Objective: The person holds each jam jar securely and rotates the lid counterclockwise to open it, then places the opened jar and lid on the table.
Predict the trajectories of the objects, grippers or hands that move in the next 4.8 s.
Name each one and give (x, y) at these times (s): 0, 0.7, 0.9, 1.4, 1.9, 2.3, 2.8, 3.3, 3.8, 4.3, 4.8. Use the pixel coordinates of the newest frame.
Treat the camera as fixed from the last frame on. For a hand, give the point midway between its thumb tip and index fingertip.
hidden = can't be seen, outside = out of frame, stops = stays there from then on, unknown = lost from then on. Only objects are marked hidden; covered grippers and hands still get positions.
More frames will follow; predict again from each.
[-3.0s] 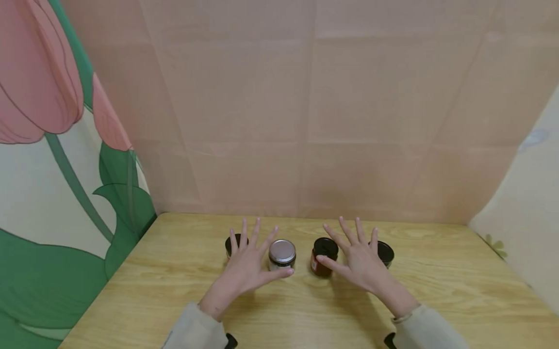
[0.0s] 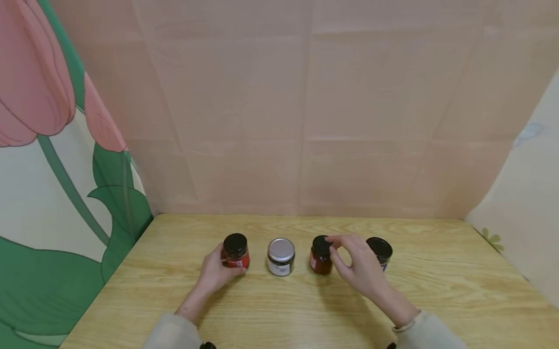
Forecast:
small glass jam jar with red label: (236, 256) (240, 253) (243, 252) (259, 259) (272, 263) (279, 265) (281, 265) (283, 267) (284, 268) (286, 273) (287, 273)
black jar lid with white inside: (235, 242) (242, 238) (246, 237) (265, 243) (283, 249) (292, 249) (297, 250) (301, 251) (302, 253) (302, 258) (304, 257)
left hand: (249, 259) (252, 255) (255, 255) (269, 264) (282, 270) (290, 270) (293, 270) (296, 271) (298, 273) (299, 279) (301, 279)
right hand: (340, 245) (339, 247) (340, 248) (335, 246) (321, 250) (311, 253) (307, 252) (310, 254) (310, 256) (310, 259) (309, 254)

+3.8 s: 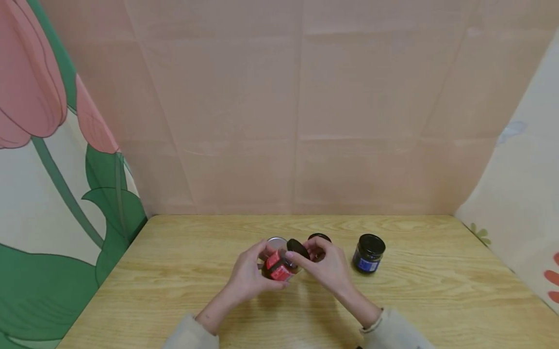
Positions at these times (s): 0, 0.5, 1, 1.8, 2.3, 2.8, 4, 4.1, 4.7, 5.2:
small glass jam jar with red label: (281, 266) (283, 270) (285, 270) (286, 270) (283, 271) (281, 271) (279, 272) (277, 272) (273, 272) (269, 270)
left hand: (294, 270) (296, 276) (298, 276) (298, 277) (295, 277) (295, 275) (292, 276) (291, 277) (287, 277) (283, 276)

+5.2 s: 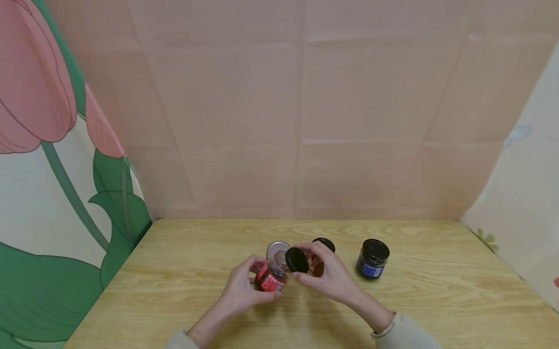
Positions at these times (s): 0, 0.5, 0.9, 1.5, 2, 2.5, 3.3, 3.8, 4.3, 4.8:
small glass jam jar with red label: (272, 274) (267, 269) (263, 266) (258, 264) (254, 263) (251, 263) (244, 258) (240, 254) (236, 252) (235, 252)
black jar lid with white inside: (297, 261) (296, 261) (294, 264) (292, 270) (291, 273) (288, 274) (278, 278) (265, 281) (255, 291) (247, 298)
left hand: (285, 280) (279, 275) (275, 273) (271, 271) (266, 271) (264, 271) (256, 265) (253, 261) (249, 257) (248, 257)
right hand: (304, 262) (305, 262) (300, 265) (300, 271) (300, 274) (297, 275) (285, 279) (272, 283) (263, 293) (256, 300)

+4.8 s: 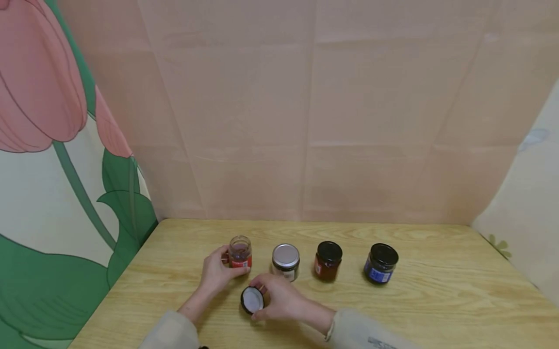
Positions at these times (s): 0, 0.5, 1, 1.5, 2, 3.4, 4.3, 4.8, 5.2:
left hand: (253, 258) (254, 258) (252, 259) (253, 259) (252, 260) (246, 244) (265, 241) (275, 242) (282, 245)
right hand: (261, 303) (258, 305) (256, 309) (255, 311) (253, 311) (283, 299) (304, 279) (311, 272) (315, 266)

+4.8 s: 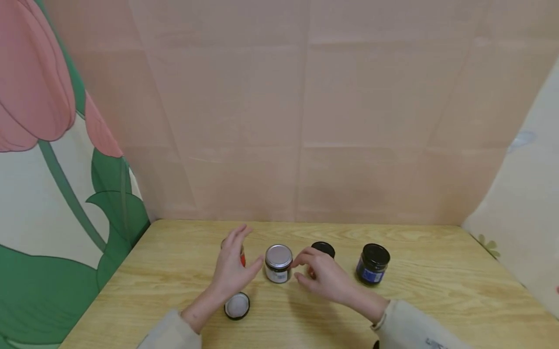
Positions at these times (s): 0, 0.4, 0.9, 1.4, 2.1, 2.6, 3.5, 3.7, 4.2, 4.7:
left hand: (267, 243) (275, 246) (281, 252) (285, 260) (288, 266) stops
right hand: (304, 272) (308, 266) (311, 263) (312, 263) (310, 263) (308, 265) (309, 262) (309, 261) (308, 256) (301, 254)

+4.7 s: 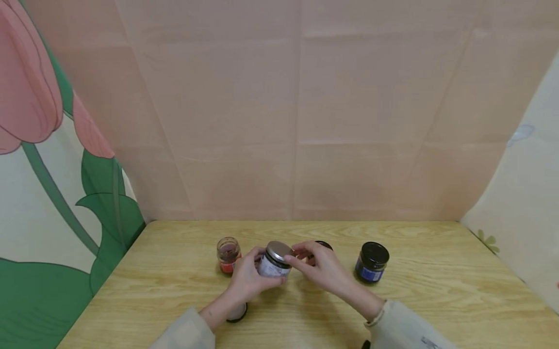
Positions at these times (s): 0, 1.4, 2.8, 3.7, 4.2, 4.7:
left hand: (288, 264) (292, 270) (295, 276) (296, 267) stops
right hand: (299, 255) (293, 259) (289, 264) (294, 251) stops

